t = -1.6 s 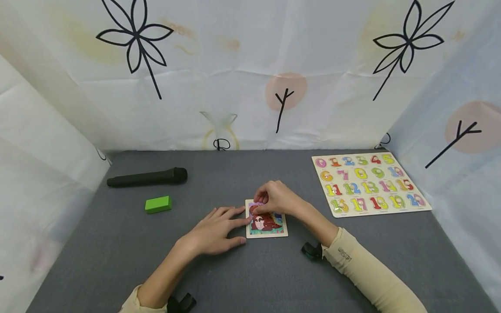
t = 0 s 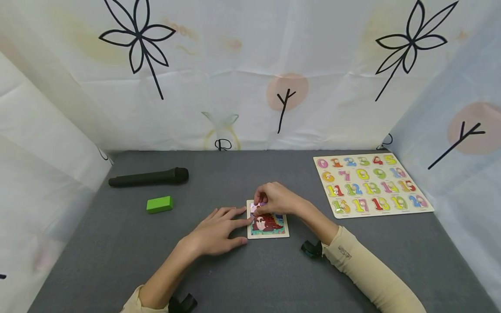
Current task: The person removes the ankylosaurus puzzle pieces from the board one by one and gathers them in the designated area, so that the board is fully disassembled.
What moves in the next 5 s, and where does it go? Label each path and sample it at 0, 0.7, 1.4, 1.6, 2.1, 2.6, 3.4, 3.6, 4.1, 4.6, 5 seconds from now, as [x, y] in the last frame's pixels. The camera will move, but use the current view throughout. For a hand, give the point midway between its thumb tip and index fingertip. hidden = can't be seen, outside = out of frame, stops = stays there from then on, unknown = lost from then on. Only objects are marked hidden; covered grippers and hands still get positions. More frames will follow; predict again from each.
purple and red corner puzzle piece: [256, 207] [256, 206] [271, 202] [281, 200] [291, 196] [291, 197] hidden hidden hidden hidden hidden
right hand: [254, 210] [252, 208] [269, 201] [279, 199] [289, 196] [289, 195] [278, 203] [271, 206] [258, 210] stops

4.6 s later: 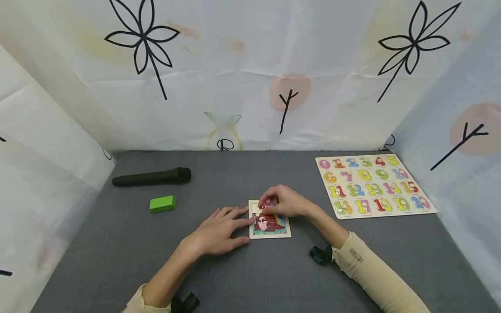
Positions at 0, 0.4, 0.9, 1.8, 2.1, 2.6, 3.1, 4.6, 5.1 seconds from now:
purple edge puzzle piece with dinosaur spikes: [267, 206] [267, 205] [270, 206] [301, 194] [304, 194] [305, 195] [303, 196] hidden hidden
right hand: [260, 211] [260, 208] [267, 206] [297, 196] [300, 195] [302, 195] [301, 195] [274, 213] [274, 213]

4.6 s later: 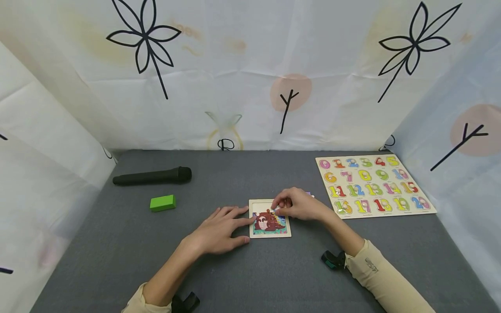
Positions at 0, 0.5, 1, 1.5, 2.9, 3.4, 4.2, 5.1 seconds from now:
blue and white corner puzzle piece: [278, 208] [279, 207] [278, 205] [279, 204] [317, 195] stops
right hand: [274, 213] [274, 212] [273, 210] [275, 206] [316, 195] [315, 197] [314, 197] [275, 209]

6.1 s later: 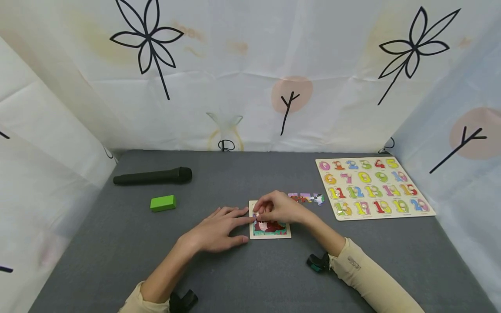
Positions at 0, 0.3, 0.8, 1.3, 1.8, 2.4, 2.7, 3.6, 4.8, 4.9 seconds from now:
dinosaur face puzzle piece: [258, 218] [258, 219] [258, 218] [258, 218] [262, 214] [290, 209] [295, 210] [294, 210] hidden hidden
right hand: [255, 217] [255, 219] [255, 219] [255, 218] [259, 212] [288, 208] [294, 209] [292, 209] [276, 214] [274, 215]

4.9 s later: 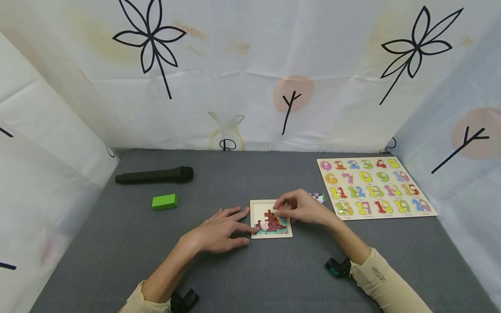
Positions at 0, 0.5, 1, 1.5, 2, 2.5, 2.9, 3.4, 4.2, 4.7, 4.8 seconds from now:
red dinosaur body puzzle piece: [271, 218] [270, 216] [270, 217] [270, 216] [271, 217] [271, 216] [271, 215] [272, 215] [279, 215] [301, 209] [304, 208]
right hand: [275, 214] [267, 218] [265, 220] [266, 220] [267, 220] [267, 218] [268, 218] [267, 218] [276, 213] [298, 208] [302, 207]

